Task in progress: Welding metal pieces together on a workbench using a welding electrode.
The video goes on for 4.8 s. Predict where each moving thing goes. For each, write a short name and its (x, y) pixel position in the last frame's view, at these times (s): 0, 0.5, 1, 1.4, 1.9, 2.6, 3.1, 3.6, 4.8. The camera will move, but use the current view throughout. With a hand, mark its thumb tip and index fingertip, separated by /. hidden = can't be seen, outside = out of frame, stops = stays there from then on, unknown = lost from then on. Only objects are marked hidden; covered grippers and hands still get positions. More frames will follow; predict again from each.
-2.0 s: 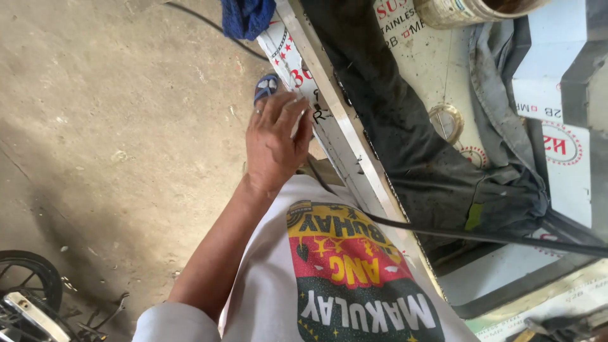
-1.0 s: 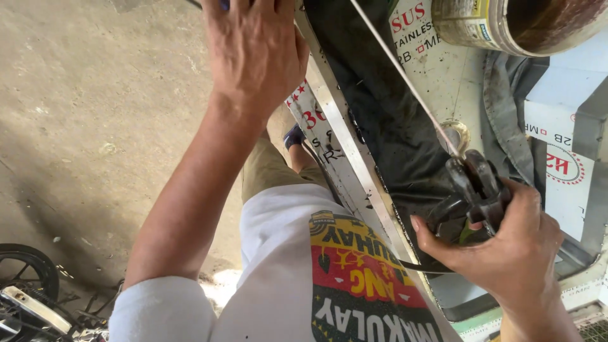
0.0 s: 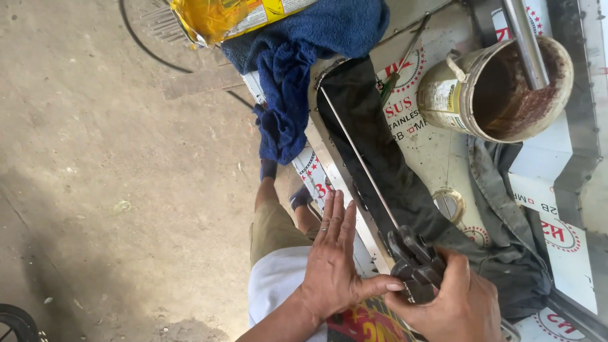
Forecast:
black electrode holder with welding rod: (418, 266) (418, 264) (485, 250) (427, 268) (420, 267) stops
right hand: (391, 284)/(439, 252) (388, 282)/(438, 249) (431, 278)/(472, 247) (390, 284)/(446, 255) (387, 282)/(441, 253) stops

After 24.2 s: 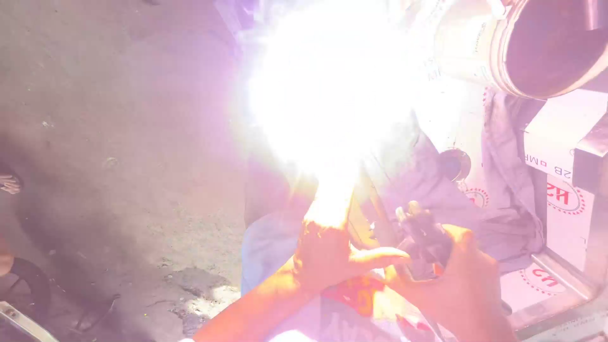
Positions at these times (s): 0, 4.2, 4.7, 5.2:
black electrode holder with welding rod: (423, 240) (444, 260) (458, 330) (537, 324)
dark blue towel: hidden hidden (300, 104) (339, 134)
right hand: (391, 258)/(436, 236) (383, 262)/(417, 259) (459, 308)/(486, 292) (509, 316)/(532, 309)

